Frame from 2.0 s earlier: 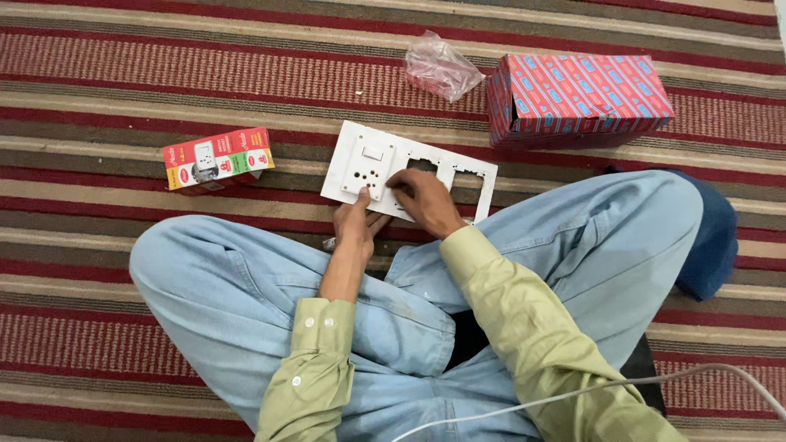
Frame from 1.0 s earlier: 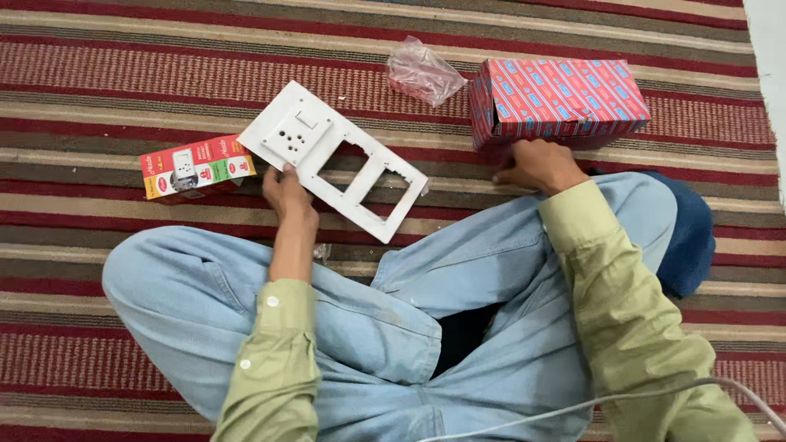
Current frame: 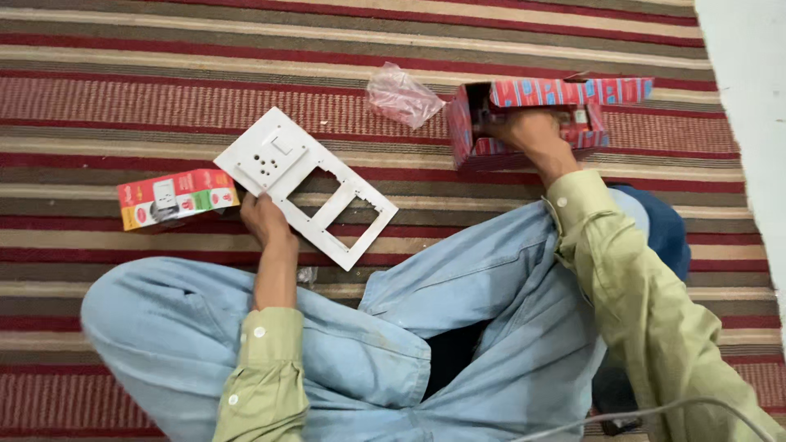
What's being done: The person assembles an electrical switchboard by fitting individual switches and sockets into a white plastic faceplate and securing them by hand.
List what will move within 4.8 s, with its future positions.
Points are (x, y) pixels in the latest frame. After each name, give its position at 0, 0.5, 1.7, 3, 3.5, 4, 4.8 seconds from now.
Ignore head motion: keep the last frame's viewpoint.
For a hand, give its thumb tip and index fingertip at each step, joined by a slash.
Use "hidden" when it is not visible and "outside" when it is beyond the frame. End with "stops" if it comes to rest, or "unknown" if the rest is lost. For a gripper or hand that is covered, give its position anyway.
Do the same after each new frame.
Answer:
large pink and blue patterned carton: (540, 120) (530, 106) (530, 124) stops
small red socket box: hidden (497, 96) (324, 179) (325, 186) (337, 164) (333, 165) (302, 177)
left hand: (267, 198)/(267, 181) (278, 210)/(253, 188) (314, 173)/(291, 174) (287, 178)/(288, 175) (354, 175)/(298, 143) (331, 166)/(299, 146) (272, 174)/(271, 170)
right hand: (475, 124)/(497, 118) (476, 110)/(519, 99) (361, 179)/(366, 186) (372, 197)/(376, 175) (368, 174)/(354, 173) (359, 177)/(353, 183) (376, 163)/(371, 166)

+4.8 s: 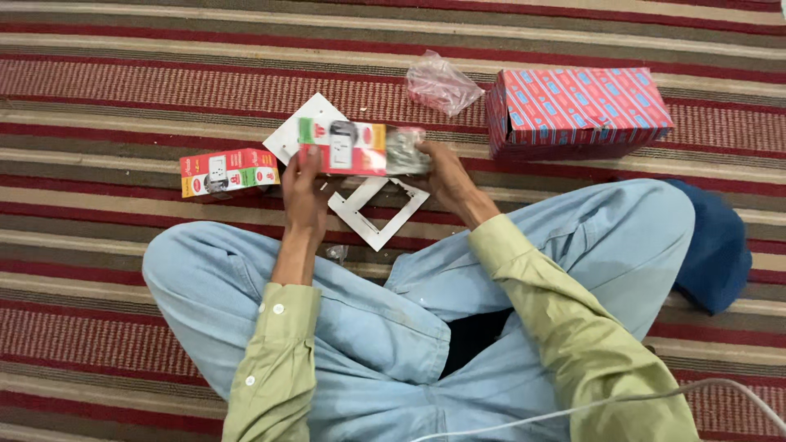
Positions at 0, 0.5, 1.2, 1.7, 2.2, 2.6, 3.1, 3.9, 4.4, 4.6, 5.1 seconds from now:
small red socket box: (343, 147) (377, 92) (365, 105) stops
white switch and socket module: (405, 151) (444, 121) (404, 160) (411, 168) (441, 152) (456, 153) (479, 133) (368, 198) (362, 219) (365, 218) (369, 212)
clear pinkish plastic bag: (408, 149) (446, 106) (400, 157) (408, 162) (411, 109) (410, 134) (411, 137) (411, 137) (411, 137) (411, 137) (415, 122)
left hand: (316, 144)/(316, 143) (360, 92)/(342, 105) (372, 153)/(380, 158) (389, 153)/(389, 160) (379, 113)/(379, 101) (367, 154)/(352, 132) (405, 190)/(409, 163) (365, 186)/(362, 177) (351, 203)/(356, 196) (356, 200)/(364, 194) (357, 207)/(357, 195)
right hand: (415, 142)/(410, 146) (466, 108)/(467, 114) (426, 140)/(424, 135) (435, 139)/(430, 144) (449, 136)/(457, 134) (462, 137)/(467, 134) (496, 116)/(498, 114) (407, 196)/(404, 170) (404, 192)/(397, 185) (402, 186)/(396, 184) (395, 176)/(399, 166)

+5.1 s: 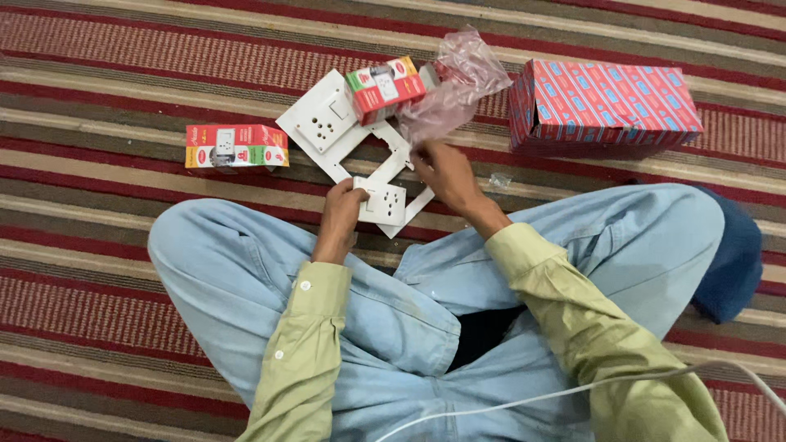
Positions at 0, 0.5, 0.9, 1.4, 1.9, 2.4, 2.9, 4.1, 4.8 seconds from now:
white switch and socket module: (378, 201) (396, 196) (397, 195) (395, 197) (396, 197) (395, 197) (380, 180) (387, 205) (393, 206)
left hand: (368, 196)/(367, 183) (388, 186)/(385, 169) (388, 181)/(384, 167) (387, 179)/(386, 165) (383, 179)/(385, 168) (383, 181)/(382, 173) (357, 172)/(352, 163) (397, 198)/(386, 183) (394, 197)/(388, 189)
right hand: (410, 166)/(414, 156) (390, 179)/(387, 168) (389, 171)/(386, 164) (391, 172)/(392, 163) (389, 172)/(389, 163) (389, 174)/(388, 167) (413, 164)/(420, 159) (392, 182)/(396, 173) (395, 185)/(396, 178)

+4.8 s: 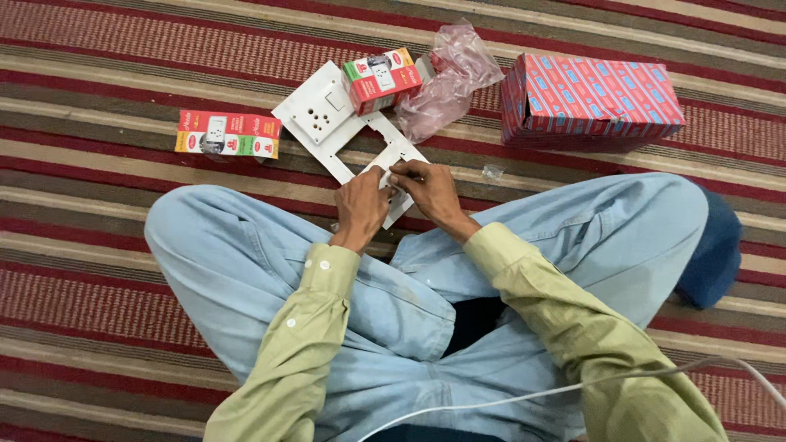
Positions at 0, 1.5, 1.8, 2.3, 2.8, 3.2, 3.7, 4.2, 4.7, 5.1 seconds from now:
white switch and socket module: (389, 196) (384, 204) (380, 198) (379, 186) (384, 194) (384, 196) (382, 198) (383, 197) (380, 181) (384, 164)
left hand: (391, 188)/(384, 180) (384, 177)/(384, 168) (376, 173)/(377, 163) (364, 164)/(360, 148) (387, 172)/(380, 162) (402, 174)/(386, 168) (398, 170)/(383, 168) (388, 162)/(384, 162) (365, 150)/(363, 151) (354, 147)/(353, 144)
right hand: (392, 176)/(392, 169) (393, 181)/(389, 167) (399, 169)/(401, 161) (401, 163)/(403, 157) (398, 168)/(397, 163) (398, 169)/(396, 161) (392, 169)/(391, 160) (398, 168)/(395, 156) (400, 156)/(406, 153) (417, 143)/(418, 142)

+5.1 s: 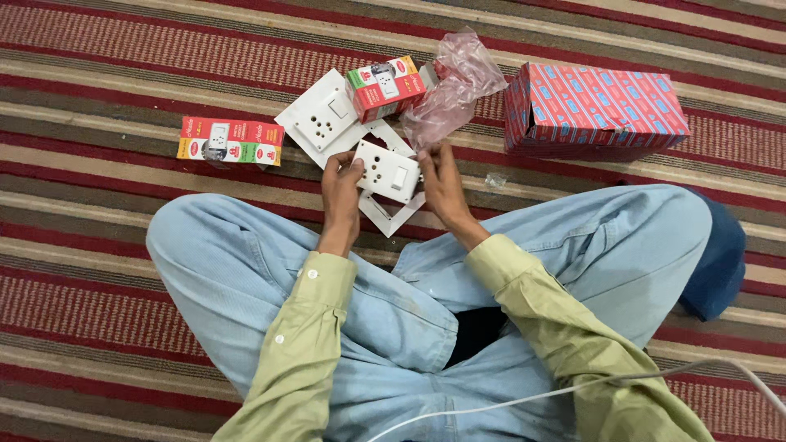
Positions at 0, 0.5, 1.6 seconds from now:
white switch and socket module: (387, 172) (398, 192) (394, 190)
left hand: (357, 155)/(356, 152) (405, 189)/(390, 177) (396, 176)/(383, 169)
right hand: (420, 151)/(421, 151) (413, 154)/(414, 151) (400, 161)/(401, 154)

